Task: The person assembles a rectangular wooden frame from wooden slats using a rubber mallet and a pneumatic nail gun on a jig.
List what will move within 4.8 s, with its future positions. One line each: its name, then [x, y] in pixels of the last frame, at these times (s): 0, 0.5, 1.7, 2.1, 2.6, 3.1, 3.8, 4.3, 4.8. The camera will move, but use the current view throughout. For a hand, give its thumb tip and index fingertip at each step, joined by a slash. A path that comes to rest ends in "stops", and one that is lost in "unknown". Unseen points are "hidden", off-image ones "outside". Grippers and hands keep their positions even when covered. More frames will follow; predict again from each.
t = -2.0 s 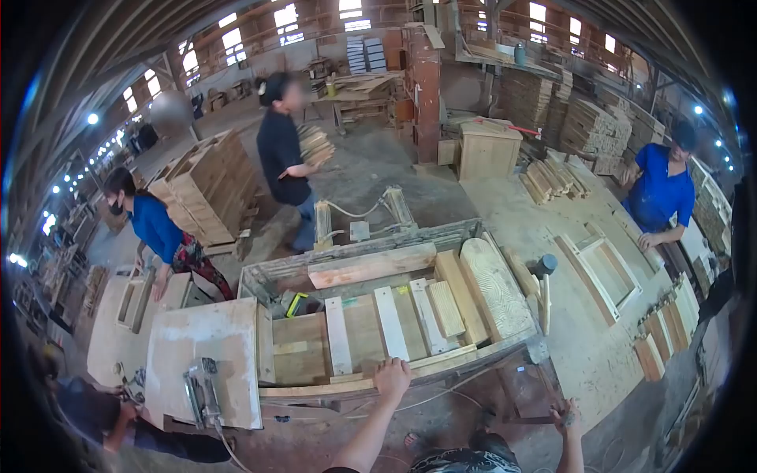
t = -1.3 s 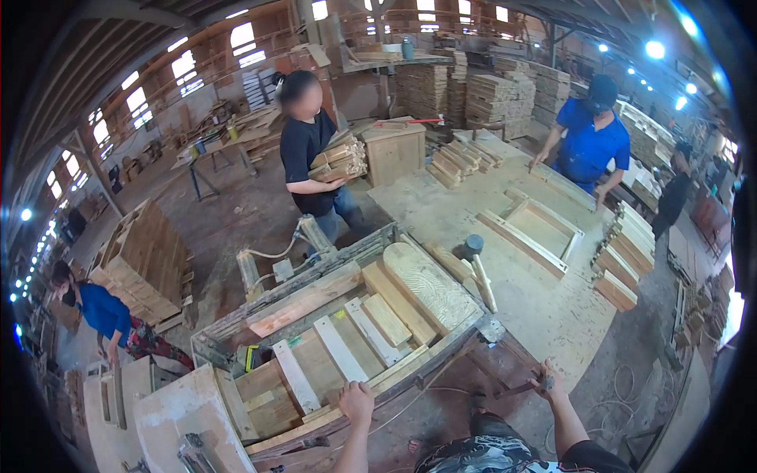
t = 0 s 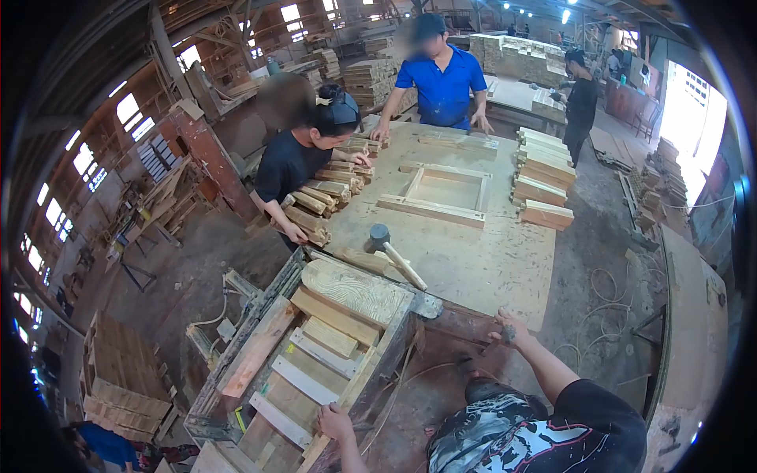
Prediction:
rectangular wooden frame: [440, 192] [440, 192] [439, 198] [449, 196] [452, 202] [431, 245] [360, 295] [293, 390] [293, 385]
left hand: [331, 405]/[330, 408] [331, 406]/[332, 410] [462, 259]/[460, 261] [469, 260]/[466, 265] [451, 237]/[465, 242] [420, 270]/[433, 270] [324, 338]/[327, 344] [265, 431]/[261, 436] [265, 427]/[259, 433]
right hand: [490, 337]/[498, 318] [494, 328]/[499, 314] [487, 210]/[476, 196] [489, 223]/[480, 206] [458, 204]/[461, 208] [456, 213]/[456, 202] [405, 256]/[414, 235] [314, 370]/[319, 344] [316, 394]/[308, 378]

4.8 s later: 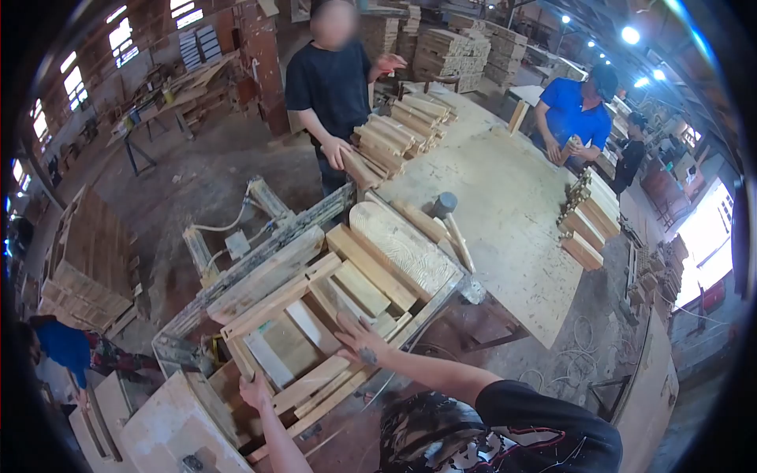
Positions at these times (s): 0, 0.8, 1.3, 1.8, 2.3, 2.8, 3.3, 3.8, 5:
rubber mallet with wooden handle: [452, 225] [452, 225] [452, 225] [452, 225] [452, 225] [453, 222] [448, 221] [281, 359] [190, 327]
left hand: [259, 373]/[248, 376] [283, 382]/[275, 386] [330, 455]/[336, 451] [337, 413]/[343, 413] [355, 405]/[362, 408] [397, 393]/[403, 395] [428, 348]/[420, 352] [298, 350]/[314, 357] [214, 337]/[219, 341]
right hand: [340, 351]/[335, 330] [352, 354]/[350, 345] [429, 329]/[425, 335] [500, 289]/[482, 290] [504, 299]/[488, 308] [466, 242]/[471, 238] [459, 239]/[453, 235] [368, 326]/[359, 312] [375, 316]/[375, 311]

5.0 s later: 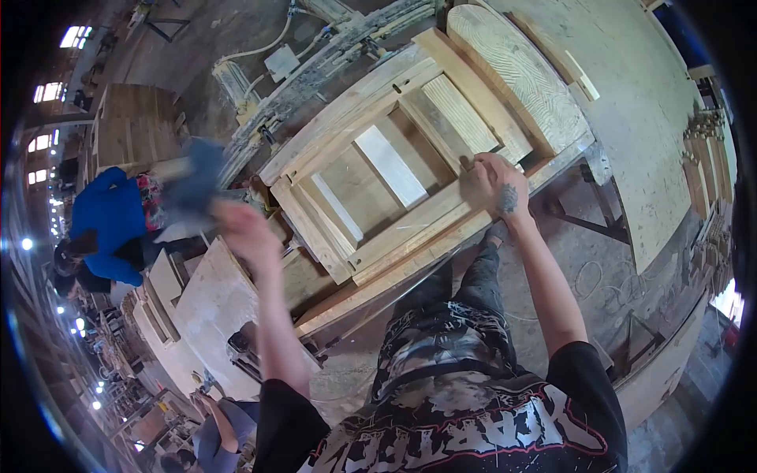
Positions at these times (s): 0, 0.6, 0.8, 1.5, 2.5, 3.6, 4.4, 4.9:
rubber mallet with wooden handle: [211, 195] [311, 257] [320, 250] [295, 28] [442, 194] [596, 72] stops
gray pneumatic nail gun: [245, 350] [245, 350] [245, 350] [245, 350] [245, 350] [245, 350] [245, 353] [274, 269]
left hand: [241, 204]/[250, 206] [297, 272]/[295, 275] [305, 260]/[298, 256] [382, 76]/[368, 79] [533, 158]/[526, 168] [277, 377]/[285, 376] [256, 356]/[244, 364] [258, 263]/[265, 259]
right hand: [481, 165]/[481, 158] [480, 169]/[482, 161] [483, 169]/[483, 162] [525, 161]/[526, 153] [528, 184]/[516, 157] [607, 78]/[607, 69] [464, 210]/[457, 202] [333, 259]/[330, 260]

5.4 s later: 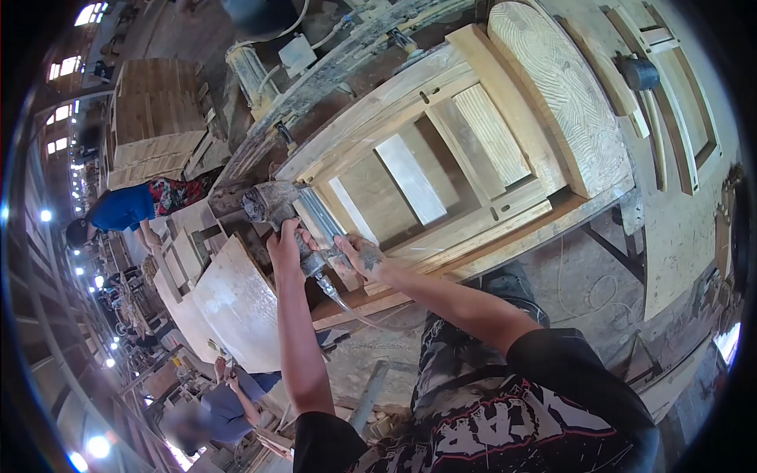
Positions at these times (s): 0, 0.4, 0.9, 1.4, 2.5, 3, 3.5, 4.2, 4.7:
gray pneumatic nail gun: [296, 231] [297, 234] [510, 140] [603, 146] [516, 248] [534, 201] [516, 154] [455, 296] [446, 310]
small black and yellow box: [276, 191] [276, 191] [276, 191] [276, 191] [276, 191] [276, 191] [276, 191] [275, 189] [309, 173]
left hand: [293, 219]/[300, 221] [299, 227]/[303, 229] [494, 208]/[470, 155] [513, 253]/[524, 222] [467, 296]/[457, 296] [508, 330]/[484, 326] [331, 294]/[332, 317] [277, 197]/[281, 204] [304, 175]/[304, 182]
right hand: [336, 239]/[341, 254] [340, 243]/[342, 250] [509, 167]/[479, 147] [639, 135]/[547, 101] [547, 203]/[519, 160] [554, 159]/[531, 120] [537, 108]/[533, 79] [498, 273]/[520, 241] [476, 309]/[514, 278]

